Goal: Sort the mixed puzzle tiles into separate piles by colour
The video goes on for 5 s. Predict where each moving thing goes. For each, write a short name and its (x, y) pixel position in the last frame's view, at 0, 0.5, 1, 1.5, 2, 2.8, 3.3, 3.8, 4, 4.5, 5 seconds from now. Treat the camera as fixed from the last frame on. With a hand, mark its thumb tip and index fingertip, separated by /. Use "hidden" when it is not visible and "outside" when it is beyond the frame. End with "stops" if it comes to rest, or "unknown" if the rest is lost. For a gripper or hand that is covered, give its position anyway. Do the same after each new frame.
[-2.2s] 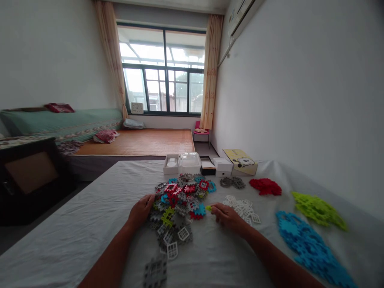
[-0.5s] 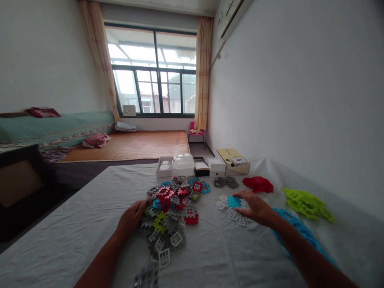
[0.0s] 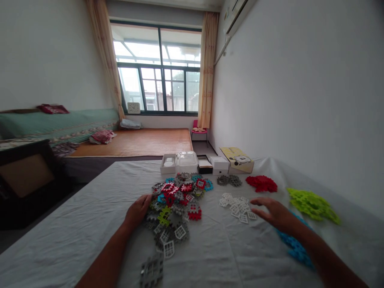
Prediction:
grey puzzle tile: (194, 207) (190, 211) (228, 178) hidden hidden hidden hidden hidden hidden hidden hidden
blue frame tile: (208, 185) (208, 185) (208, 185) (208, 185) (208, 185) (208, 188) (253, 193) hidden hidden hidden hidden
right hand: (253, 212)/(251, 206) (191, 217)/(190, 207) (230, 176)/(229, 176) (219, 198)/(219, 194) (224, 206)/(222, 198) (213, 190)/(207, 180) (253, 200)/(254, 193) (218, 216)/(215, 205) (196, 219)/(194, 206) (199, 214)/(196, 198) (200, 207)/(197, 198)

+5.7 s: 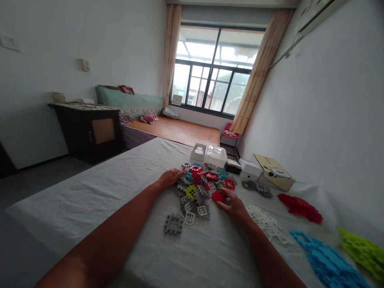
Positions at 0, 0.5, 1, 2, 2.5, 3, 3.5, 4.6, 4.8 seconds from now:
solid red puzzle tile: (217, 197) (234, 190) (284, 198) hidden hidden hidden hidden hidden hidden
red frame tile: (230, 184) (230, 184) (230, 184) (223, 195) (229, 196) stops
grey puzzle tile: hidden hidden hidden hidden (204, 196) (204, 196) (201, 199) (216, 198) (217, 197)
left hand: (182, 172)/(183, 176) (182, 172)/(183, 174) (183, 172)/(184, 175) (183, 172)/(185, 174) (183, 172)/(184, 174) (183, 172)/(185, 174) (183, 173)/(185, 174) (198, 187)/(201, 187) (198, 188)/(201, 188)
right hand: (218, 202)/(219, 190) (236, 195)/(236, 184) (281, 186)/(279, 186) (220, 198)/(218, 188) (226, 187)/(223, 186) unknown

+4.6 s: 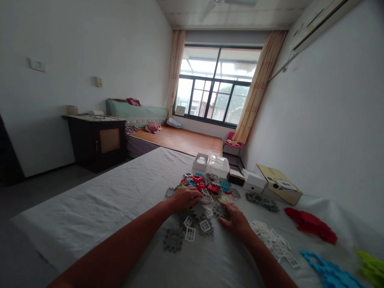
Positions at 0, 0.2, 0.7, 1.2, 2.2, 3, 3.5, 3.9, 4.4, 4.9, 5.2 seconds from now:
grey puzzle tile: (220, 210) (220, 210) (226, 209) (266, 201) hidden hidden hidden hidden hidden hidden hidden
grey puzzle tile: hidden hidden hidden hidden hidden (242, 203) (251, 195) hidden hidden hidden hidden
grey puzzle tile: hidden hidden hidden hidden hidden hidden hidden (201, 214) (214, 202) (250, 202) (255, 203)
left hand: (200, 199)/(203, 199) (200, 200)/(203, 199) (202, 212)/(202, 207) (203, 210)/(204, 208) (204, 205)/(205, 206) (203, 210)/(205, 208) (200, 198)/(204, 198) (194, 191)/(199, 191) stops
right hand: (221, 218)/(220, 203) (222, 217)/(221, 203) (224, 214)/(225, 206) (262, 204)/(271, 198) (236, 205)/(232, 201) (247, 200)/(247, 200) (254, 197)/(254, 193) (200, 224)/(198, 207) (220, 205)/(216, 203) (254, 201)/(255, 202) (266, 206)/(261, 199)

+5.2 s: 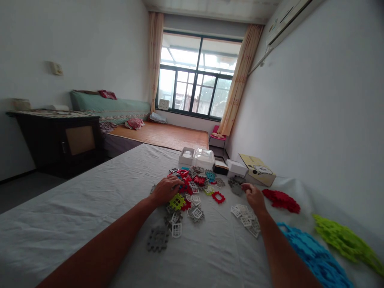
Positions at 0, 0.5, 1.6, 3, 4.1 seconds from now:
left hand: (179, 186)/(184, 186) (173, 182)/(173, 176) (188, 190)/(193, 186) (187, 197)/(188, 196) (186, 185)/(189, 183)
right hand: (246, 191)/(242, 185) (235, 192)/(230, 187) (207, 194)/(206, 193) (219, 182)/(218, 178) (202, 186)/(201, 188)

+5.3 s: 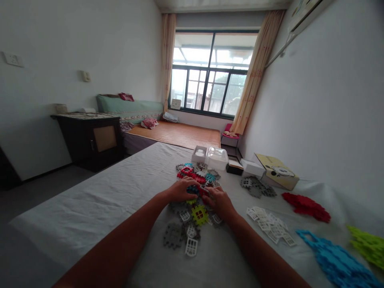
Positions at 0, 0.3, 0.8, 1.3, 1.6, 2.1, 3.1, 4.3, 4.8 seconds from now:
grey puzzle tile: hidden (213, 188) (247, 185) (245, 182) hidden hidden hidden hidden hidden
grey puzzle tile: hidden hidden hidden hidden hidden (201, 182) (234, 179) hidden hidden
left hand: (198, 198)/(201, 187) (195, 190)/(198, 184) (196, 189)/(195, 186) (193, 185)/(194, 183) (188, 183)/(189, 182) (195, 181)/(198, 181) (197, 182)/(201, 182) (196, 188)/(198, 187) (197, 182)/(199, 182)
right hand: (205, 196)/(204, 189) (217, 185)/(215, 186) (249, 180)/(247, 182) (244, 184)/(245, 177) (227, 186)/(223, 180) (213, 190)/(210, 183) (238, 182)/(237, 183) (207, 204)/(204, 193) (210, 192)/(207, 188)

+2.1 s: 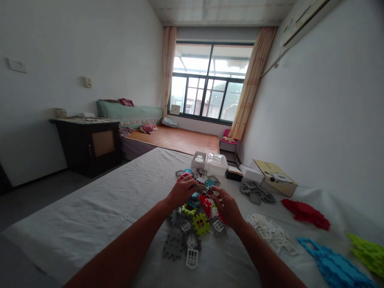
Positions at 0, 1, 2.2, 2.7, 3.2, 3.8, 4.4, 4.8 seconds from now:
grey puzzle tile: (202, 189) (234, 185) hidden hidden hidden hidden hidden hidden
grey frame tile: hidden hidden hidden (203, 193) (226, 187) (256, 197) hidden hidden
left hand: (196, 188)/(199, 187) (199, 188)/(202, 189) (196, 195)/(199, 194) (198, 189)/(200, 188) (198, 191)/(200, 190) (196, 189)/(198, 189) (190, 197)/(195, 189) (191, 189)/(189, 193)
right hand: (214, 197)/(211, 190) (238, 189)/(237, 190) (208, 211)/(204, 200) (211, 199)/(208, 195) (231, 189)/(232, 190) (264, 193)/(265, 190) (215, 201)/(212, 200) (214, 205)/(209, 204)

